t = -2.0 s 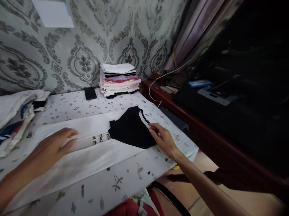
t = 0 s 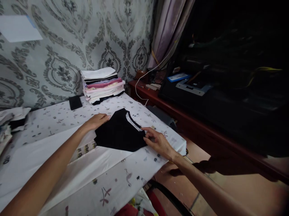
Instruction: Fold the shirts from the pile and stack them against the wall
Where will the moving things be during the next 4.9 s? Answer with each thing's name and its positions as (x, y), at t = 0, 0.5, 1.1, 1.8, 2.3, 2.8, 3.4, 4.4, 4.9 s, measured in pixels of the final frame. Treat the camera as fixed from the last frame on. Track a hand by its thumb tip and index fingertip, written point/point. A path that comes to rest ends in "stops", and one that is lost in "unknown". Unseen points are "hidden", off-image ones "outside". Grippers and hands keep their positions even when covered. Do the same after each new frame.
white T-shirt with black sleeves: (86, 149) (90, 152) (93, 147) (83, 149) (89, 149) (82, 152) (81, 151) (80, 152) (85, 149)
left hand: (110, 116)/(107, 123) (120, 118)/(121, 118) (122, 109)/(119, 114) (120, 140)/(119, 127) (72, 167)/(74, 156) (4, 199)/outside outside/(3, 179) (0, 198)/outside outside
right hand: (144, 137)/(138, 131) (142, 136)/(137, 130) (143, 137)/(139, 132) (112, 128)/(110, 123) (112, 132)/(112, 124) (112, 132)/(112, 125) (88, 140)/(89, 142) (124, 120)/(123, 120) (123, 122)/(127, 123)

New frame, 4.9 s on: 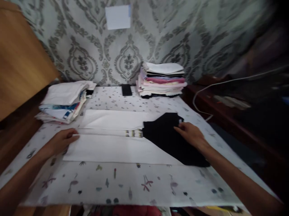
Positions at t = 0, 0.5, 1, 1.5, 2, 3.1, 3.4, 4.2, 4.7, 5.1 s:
white T-shirt with black sleeves: (133, 134) (132, 135) (130, 136) (129, 137) (125, 136) (132, 135) (132, 135) stops
left hand: (80, 136)/(76, 140) (76, 134)/(75, 133) (100, 136)/(98, 124) (105, 120)/(105, 112) (97, 116)/(95, 110) (78, 123)/(80, 118) (75, 134)/(72, 137) (78, 140)/(68, 144) (74, 137)/(70, 138) (77, 138)/(71, 138)
right hand: (173, 127)/(178, 130) (174, 125)/(178, 126) (126, 134)/(122, 124) (126, 140)/(121, 130) (125, 141)/(121, 131) (164, 123)/(163, 116) (164, 123)/(164, 116) (177, 125)/(174, 118) (174, 133)/(171, 125) (168, 133)/(163, 128)

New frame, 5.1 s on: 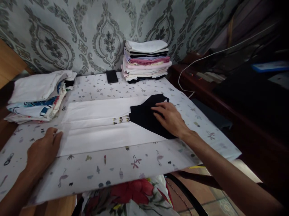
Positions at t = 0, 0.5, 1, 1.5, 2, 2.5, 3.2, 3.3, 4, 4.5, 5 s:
left hand: (61, 133)/(56, 135) (57, 133)/(55, 135) (56, 133)/(56, 134) (56, 131)/(54, 133) (124, 106)/(124, 106) (137, 102)/(137, 102) (148, 116)/(147, 104) (152, 117)/(150, 105) (152, 118)/(151, 109) stops
right hand: (153, 113)/(149, 109) (132, 116)/(133, 120) (129, 118)/(131, 119) (130, 116)/(127, 112) (158, 105)/(156, 100) (163, 101)/(161, 100) (179, 119)/(180, 116) (177, 120)/(181, 117) (180, 120)/(181, 127) (185, 124)/(184, 120) (179, 115)/(179, 117)

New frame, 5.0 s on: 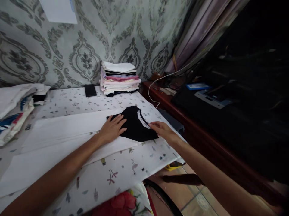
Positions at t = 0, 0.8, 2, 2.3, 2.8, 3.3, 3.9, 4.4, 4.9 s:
white T-shirt with black sleeves: (93, 133) (97, 134) (76, 142) (75, 142) (77, 140) (80, 139) (77, 140) (77, 140) (80, 140)
left hand: (126, 128)/(127, 120) (116, 123)/(118, 118) (84, 114)/(85, 118) (84, 119)/(83, 114) (87, 113)/(86, 110) (83, 111)/(86, 112) (101, 131)/(97, 119) (98, 132)/(95, 120) (86, 114)/(85, 113)
right hand: (147, 124)/(148, 125) (131, 114)/(130, 112) (86, 125)/(93, 117) (86, 144)/(78, 135) (76, 150)/(73, 140) (103, 113)/(102, 107) (112, 121)/(115, 115) (105, 128)/(108, 124) (108, 133)/(111, 120)

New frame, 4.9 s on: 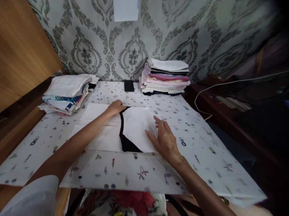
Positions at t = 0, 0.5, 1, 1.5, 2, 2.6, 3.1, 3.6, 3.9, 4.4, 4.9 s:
white T-shirt with black sleeves: (117, 128) (117, 127) (116, 127) (112, 127) (111, 127) (114, 128) (131, 129) (113, 130) (102, 130) (105, 129) (106, 128)
left hand: (125, 107)/(123, 106) (127, 110)/(127, 108) (123, 107)/(124, 103) (124, 108)/(125, 102) (141, 122)/(143, 114) (127, 118)/(124, 108) (143, 121)/(134, 111) (105, 103)/(117, 110) (97, 114)/(101, 116) (104, 120)/(107, 111) (121, 105)/(124, 100)
right hand: (146, 131)/(150, 119) (134, 147)/(128, 142) (129, 143)/(121, 139) (121, 148)/(117, 141) (133, 137)/(139, 123) (142, 124)/(147, 120) (153, 121)/(151, 116) (110, 113)/(110, 106) (97, 128)/(96, 121) (94, 159)/(88, 145) (92, 166)/(87, 148)

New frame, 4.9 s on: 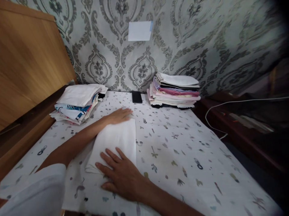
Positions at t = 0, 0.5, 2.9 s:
white T-shirt with black sleeves: (115, 143) (115, 143) (176, 76)
left hand: (130, 118)/(133, 112) (120, 194)/(133, 169) (168, 78)/(166, 74)
right hand: (100, 189)/(95, 165) (137, 132)/(134, 128) (184, 73)/(184, 69)

